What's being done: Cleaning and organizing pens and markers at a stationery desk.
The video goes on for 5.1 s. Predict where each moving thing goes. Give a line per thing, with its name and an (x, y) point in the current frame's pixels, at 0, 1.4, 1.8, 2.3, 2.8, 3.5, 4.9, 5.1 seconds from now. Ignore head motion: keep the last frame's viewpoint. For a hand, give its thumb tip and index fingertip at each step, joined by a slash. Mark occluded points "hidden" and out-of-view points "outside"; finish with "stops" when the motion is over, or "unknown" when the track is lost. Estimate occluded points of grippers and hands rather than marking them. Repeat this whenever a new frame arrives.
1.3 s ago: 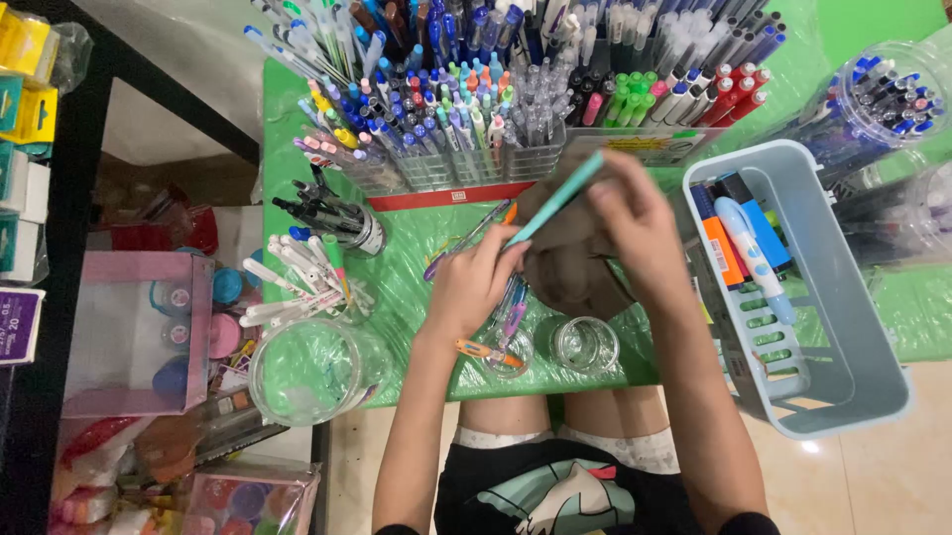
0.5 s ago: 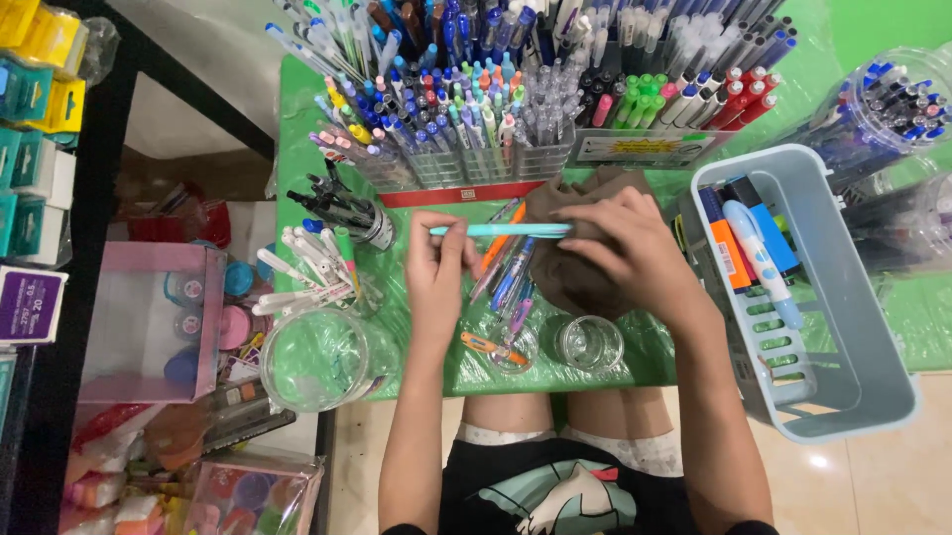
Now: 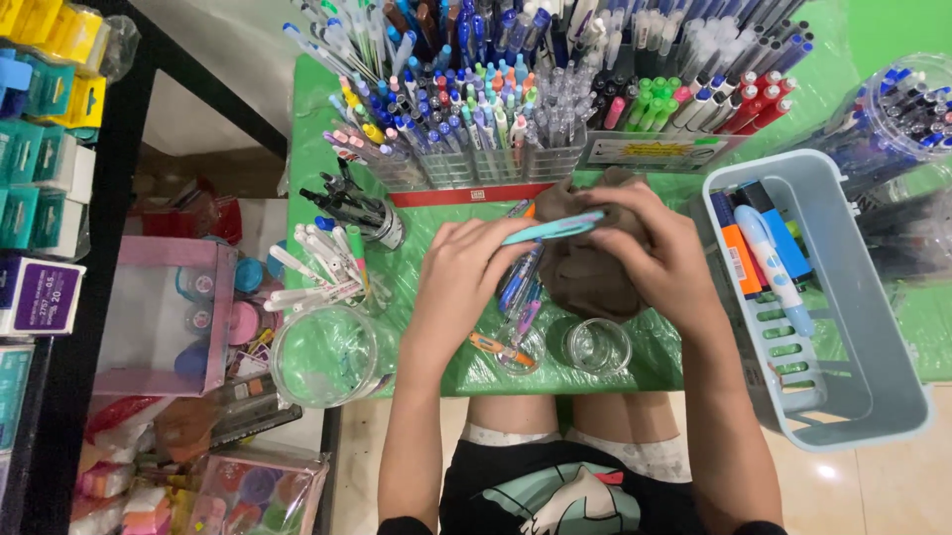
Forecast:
teal pen: (547, 230) (474, 312) (515, 335) (508, 346) stops
blue barrel pen: (518, 278) (518, 278) (518, 278) (518, 278) (505, 235) (599, 192) (528, 210) (538, 210)
brown cloth: (592, 256) (592, 246) (589, 246) (590, 245) (656, 210) (583, 256) (589, 257) (591, 254)
left hand: (527, 248)/(527, 225) (495, 320)/(478, 296) (513, 329)/(526, 300) (516, 281)/(508, 260) (497, 255)/(481, 242) (543, 224)/(540, 231) (479, 198)/(493, 188) (490, 207)/(505, 192)
right hand: (594, 237)/(591, 199) (630, 208)/(631, 182) (611, 213)/(613, 187) (588, 228)/(591, 200) (770, 174)/(782, 155) (570, 216)/(581, 156) (597, 235)/(610, 195) (616, 217)/(628, 182)

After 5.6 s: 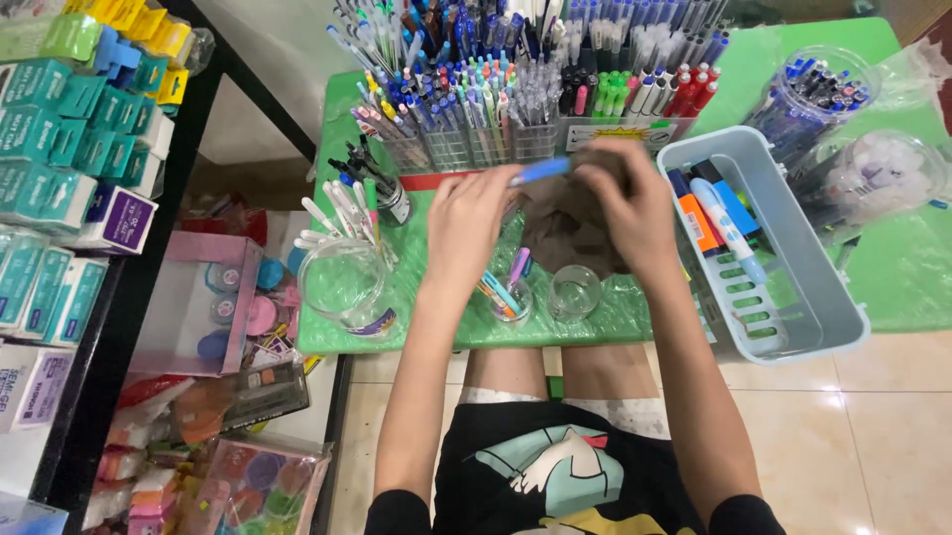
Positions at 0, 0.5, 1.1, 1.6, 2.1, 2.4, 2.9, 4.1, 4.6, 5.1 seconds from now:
blue barrel pen: (528, 175) (511, 253) (534, 283) stops
orange pen: (498, 206) (498, 206) (498, 206) (490, 197) (572, 173) (540, 178) (558, 156) (531, 155) (526, 161) (537, 173)
brown cloth: (571, 220) (588, 208) (581, 210) (570, 211) (585, 223) (601, 191) (568, 214) (572, 215) stops
left hand: (513, 192)/(514, 171) (531, 262)/(525, 229) (479, 189)/(476, 176) (485, 211)/(465, 210) (542, 213)/(549, 200) (517, 213)/(520, 225) (542, 211)/(555, 202) (521, 163)/(509, 126) (517, 172)/(516, 148) (497, 184)/(513, 158)
right hand: (578, 178)/(583, 155) (636, 153)/(644, 135) (613, 159)/(624, 142) (583, 172)/(592, 150) (543, 195)/(538, 169) (692, 93)/(676, 75) (549, 183)/(548, 157) (559, 192)/(565, 158) (563, 197)/(570, 160) (586, 192)/(590, 165)

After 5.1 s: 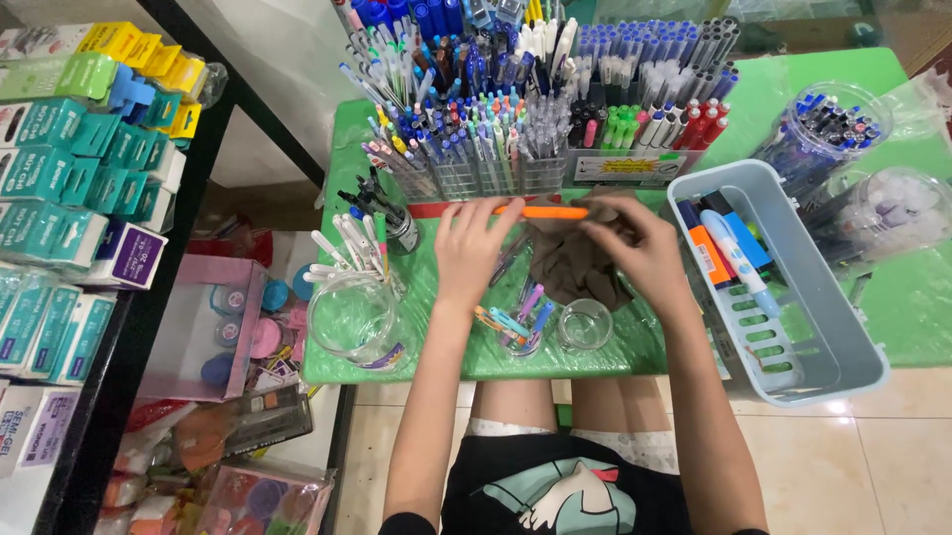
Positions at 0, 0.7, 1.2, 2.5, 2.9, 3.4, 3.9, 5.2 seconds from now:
blue barrel pen: (541, 320) (541, 320) (541, 320) (545, 324) (504, 309) (438, 270) stops
orange pen: (540, 213) (513, 226) (506, 287) (502, 311) (494, 299) (425, 283) stops
brown cloth: (580, 253) (581, 247) (580, 246) (578, 246) (579, 246) (577, 246) (587, 243) (620, 232)
small clear cup of colorful pens: (519, 334) (519, 334) (519, 334) (524, 331) (496, 315) (434, 296) stops
dark pen with blue cap: hidden hidden hidden hidden (537, 285) (537, 285) (537, 285) (579, 246)
left hand: (502, 223)/(517, 199) (515, 252)/(518, 215) (513, 294)/(524, 265) (549, 362)/(521, 290) (516, 311)/(494, 277) (454, 271)/(410, 261) (523, 304)/(534, 307) (570, 259)/(569, 247)
right hand: (589, 232)/(593, 205) (604, 229)/(607, 213) (600, 229)/(604, 212) (595, 227)/(603, 209) (595, 231)/(604, 211) (565, 255)/(590, 201) (575, 265)/(591, 213) (634, 225)/(639, 209)

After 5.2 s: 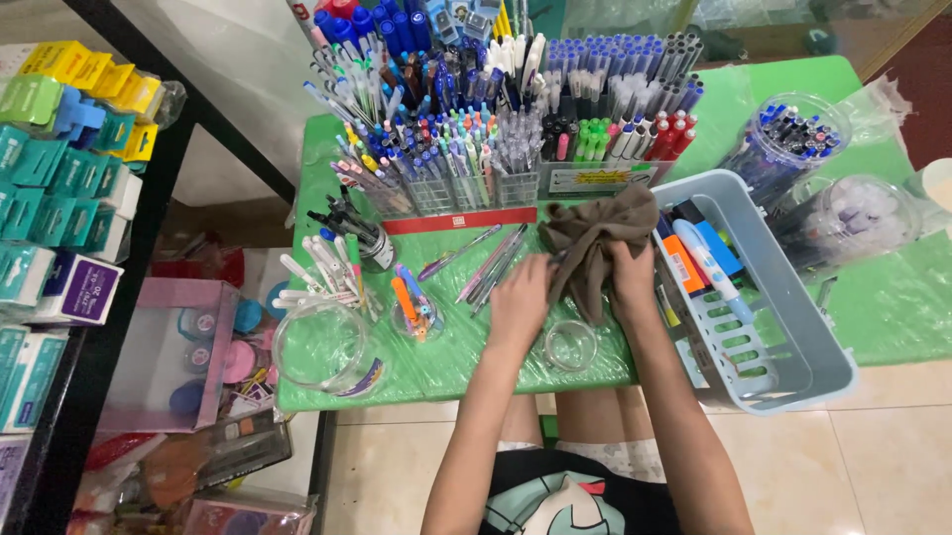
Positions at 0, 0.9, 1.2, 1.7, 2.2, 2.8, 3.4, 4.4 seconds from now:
brown cloth: (598, 241) (587, 242) (574, 251) (581, 251) (570, 255) (566, 249) (586, 225) (581, 213)
small clear jar: (568, 346) (568, 346) (568, 346) (568, 346) (568, 346) (568, 346) (568, 346) (559, 291)
dark pen with blue cap: (556, 260) (568, 231) (582, 233) (592, 227) (571, 230) (519, 257) (541, 217) (636, 223)
left hand: (548, 273)/(547, 261) (546, 264)/(537, 256) (543, 270)/(546, 254) (547, 275)/(544, 262) (537, 281)/(542, 258) (525, 258)/(527, 250) (508, 253)/(507, 255) (575, 319)/(564, 241)
right hand: (611, 236)/(615, 219) (596, 241)/(608, 217) (577, 259)/(587, 231) (586, 260)/(603, 232) (557, 277)/(580, 226) (567, 275)/(576, 231) (574, 254)/(598, 198) (671, 198)/(645, 197)

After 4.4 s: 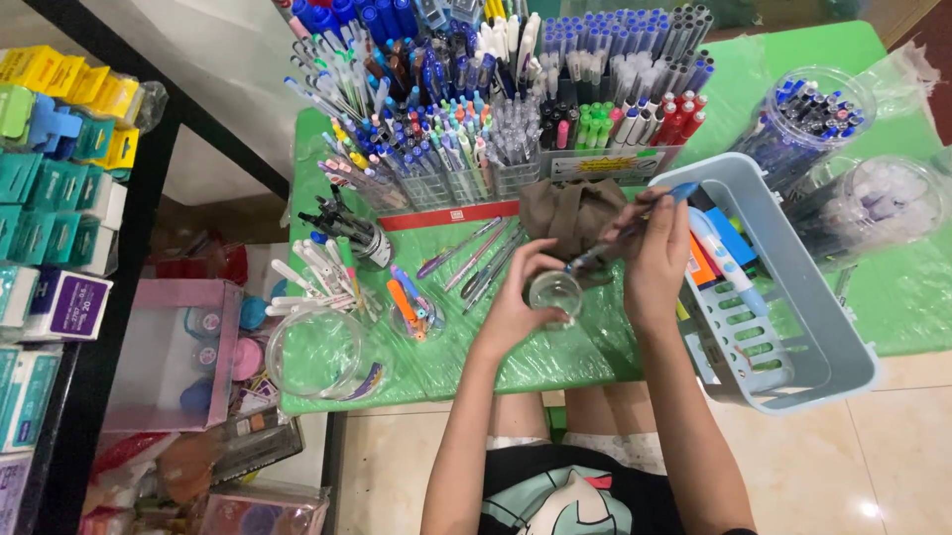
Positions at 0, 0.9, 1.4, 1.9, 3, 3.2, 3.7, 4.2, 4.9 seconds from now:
brown cloth: (574, 217) (587, 212) (587, 201) (598, 202) (596, 235) (605, 240) (599, 238) stops
small clear jar: (553, 297) (509, 295) (534, 278) stops
dark pen with blue cap: (632, 227) (469, 263) (512, 269) (543, 267) stops
clear gray pen: (495, 269) (495, 269) (495, 269) (501, 258) (626, 287) (629, 276) (636, 245) (676, 269) (543, 265)
left hand: (570, 326)/(558, 245) (485, 271)/(481, 251) (541, 272)/(518, 243) (497, 284)/(494, 262) (606, 317)/(593, 293) (616, 323)/(601, 301) (600, 293)/(597, 286) (607, 304)/(595, 299) (500, 262)/(518, 260)
right hand: (669, 201)/(642, 199) (541, 277)/(531, 248) (600, 236)/(590, 222) (595, 252)/(601, 231) (622, 317)/(615, 305) (634, 272)/(646, 249) (624, 267)/(621, 267) (641, 289)/(645, 268) (633, 301)/(637, 277)

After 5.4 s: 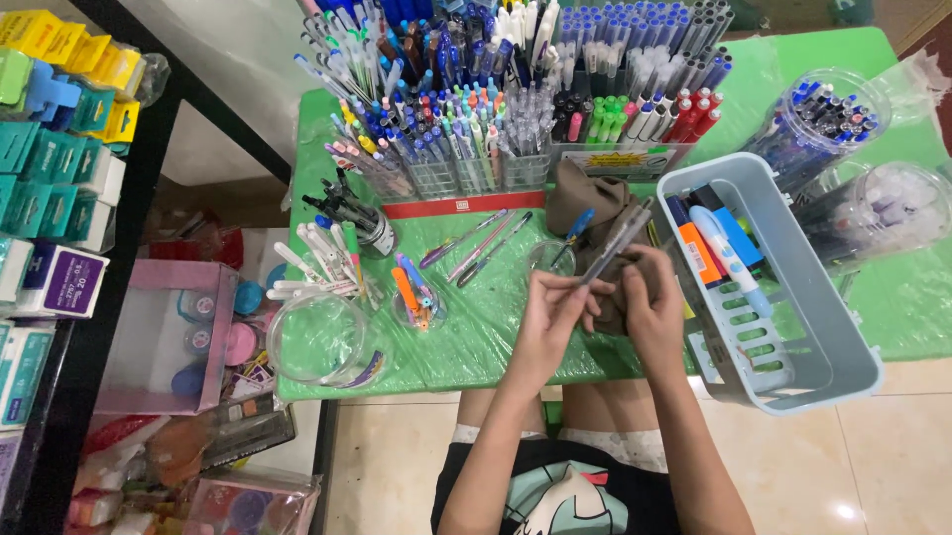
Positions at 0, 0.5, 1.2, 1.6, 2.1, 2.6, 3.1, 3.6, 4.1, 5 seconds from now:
brown cloth: (598, 226) (597, 225) (596, 226) (597, 225) (598, 227) (598, 228) (597, 241) (614, 261) (607, 250) (602, 238)
clear gray pen: (613, 248) (624, 246) (585, 223) (559, 247) (527, 252) stops
clear pink pen: (478, 248) (478, 248) (478, 248) (478, 248) (488, 241) (492, 244) (609, 286) (585, 299) (625, 288) (539, 298)
left hand: (576, 289)/(570, 287) (586, 268)/(587, 244) (568, 270)/(554, 267) (564, 273)/(545, 265) (483, 267)/(467, 252) (496, 260)/(466, 264) (591, 328)/(585, 303) (587, 322)/(582, 322) (588, 311)/(593, 316) (529, 295)/(543, 292)
right hand: (629, 274)/(629, 252) (601, 267)/(607, 252) (591, 266)/(601, 249) (581, 268)/(588, 255) (595, 269)/(597, 258) (603, 270)/(605, 259) (618, 309)/(622, 267) (664, 274)/(663, 246) (645, 283)/(667, 247) (596, 328)/(593, 296)

